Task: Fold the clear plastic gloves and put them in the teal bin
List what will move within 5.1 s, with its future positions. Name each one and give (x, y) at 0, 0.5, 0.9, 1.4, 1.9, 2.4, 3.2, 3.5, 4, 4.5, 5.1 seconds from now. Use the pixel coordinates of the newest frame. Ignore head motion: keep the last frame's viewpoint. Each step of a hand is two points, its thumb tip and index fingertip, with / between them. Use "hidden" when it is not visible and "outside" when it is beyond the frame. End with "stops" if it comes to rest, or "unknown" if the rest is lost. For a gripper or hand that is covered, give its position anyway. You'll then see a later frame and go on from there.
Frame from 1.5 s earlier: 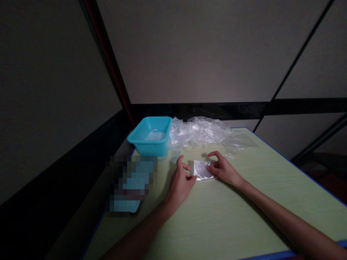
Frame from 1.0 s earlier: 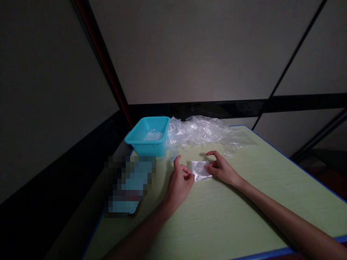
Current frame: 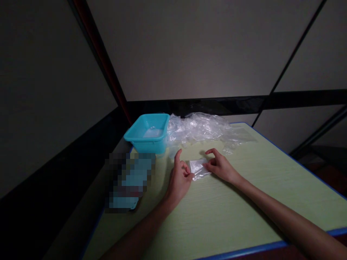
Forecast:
clear plastic glove: (199, 169) (197, 171) (196, 173) (199, 173) (197, 174) (199, 172) (200, 172) (203, 174) stops
left hand: (192, 175)/(182, 151) (192, 176)/(182, 153) (192, 175)/(185, 155) (196, 182)/(200, 164) (198, 190)/(202, 172) (196, 195)/(204, 178) (191, 184)/(196, 165) (193, 181)/(201, 174) (198, 190)/(205, 173) (196, 189)/(207, 177) (195, 188)/(202, 171)
right hand: (204, 164)/(205, 156) (198, 185)/(191, 163) (196, 195)/(191, 166) (200, 190)/(194, 162) (199, 192)/(194, 164) (203, 187)/(197, 161) (212, 169)/(211, 171) (215, 166)/(208, 166) (204, 184)/(198, 163) (204, 184)/(199, 161) (207, 176)/(203, 154)

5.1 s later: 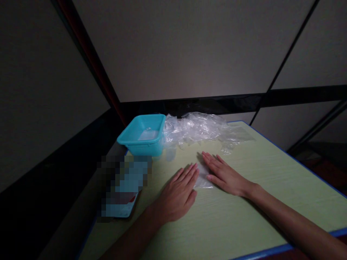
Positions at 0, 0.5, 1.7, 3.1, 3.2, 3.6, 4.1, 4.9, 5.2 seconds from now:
left hand: (193, 192)/(200, 173) (197, 196)/(204, 177) (199, 196)/(203, 177) unknown
right hand: (205, 178)/(200, 156) (197, 191)/(194, 166) (201, 193)/(197, 163) (206, 193)/(197, 166) (206, 194)/(197, 165) (207, 190)/(200, 162) (204, 182)/(197, 162) (215, 185)/(211, 179) (216, 191)/(216, 187)

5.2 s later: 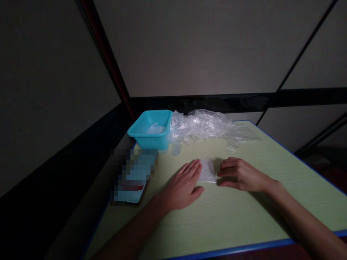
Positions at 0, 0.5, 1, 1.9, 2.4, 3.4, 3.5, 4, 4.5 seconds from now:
clear plastic glove: (207, 170) (206, 171) (206, 170) (206, 172) (203, 173) (205, 176) (206, 176) (209, 179) (214, 191)
left hand: (201, 190)/(202, 167) (201, 190)/(203, 167) (201, 190)/(202, 168) (199, 174)/(201, 180) unknown
right hand: (220, 185)/(219, 182) (217, 181)/(221, 185) (217, 182)/(221, 185) (218, 169)/(217, 172) (212, 172)/(213, 167) (209, 171)/(207, 167) (209, 171)/(207, 167) (210, 174)/(208, 172) (210, 182)/(207, 184)

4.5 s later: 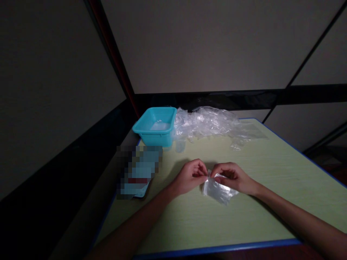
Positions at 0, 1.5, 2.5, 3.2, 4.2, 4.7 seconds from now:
clear plastic glove: (218, 188) (216, 178) (210, 167) (205, 158) (175, 98) (158, 124)
left hand: (210, 180)/(207, 173) (207, 172)/(208, 170) (204, 175)/(209, 159) (198, 168)/(201, 153) (167, 154)/(168, 135) (167, 156)/(169, 138)
right hand: (214, 179)/(211, 181) (220, 170)/(218, 171) (215, 164)/(212, 149) (208, 160)/(213, 148) (181, 103)/(186, 105) (163, 122)/(162, 125)

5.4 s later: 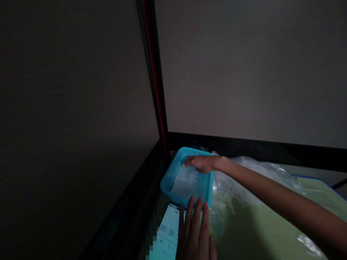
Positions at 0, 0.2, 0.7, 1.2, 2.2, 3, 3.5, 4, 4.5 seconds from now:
clear plastic glove: (302, 203) (302, 203) (302, 203) (302, 203) (302, 203) (300, 200) (300, 223) outside outside
left hand: (200, 233)/(207, 205) (200, 233)/(207, 204) (200, 235)/(208, 205) (200, 235)/(209, 207) (203, 237)/(212, 209) outside outside outside outside
right hand: (199, 170)/(187, 170) (199, 176)/(191, 176) (191, 182)/(188, 179) (193, 179)/(190, 178) (268, 202)/(253, 205) (278, 222)/(272, 209) (290, 245)/(290, 238) outside/(271, 259) outside

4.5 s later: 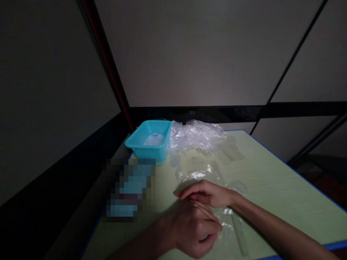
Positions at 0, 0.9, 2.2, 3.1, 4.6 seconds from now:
left hand: (214, 235)/(227, 242) (223, 258)/(237, 228) (213, 217)/(219, 211) (213, 218)/(218, 205) (212, 219)/(217, 201)
right hand: (191, 199)/(180, 202) (211, 162)/(205, 160) (220, 175)/(212, 163) (221, 171)/(215, 165) (222, 167)/(216, 163)

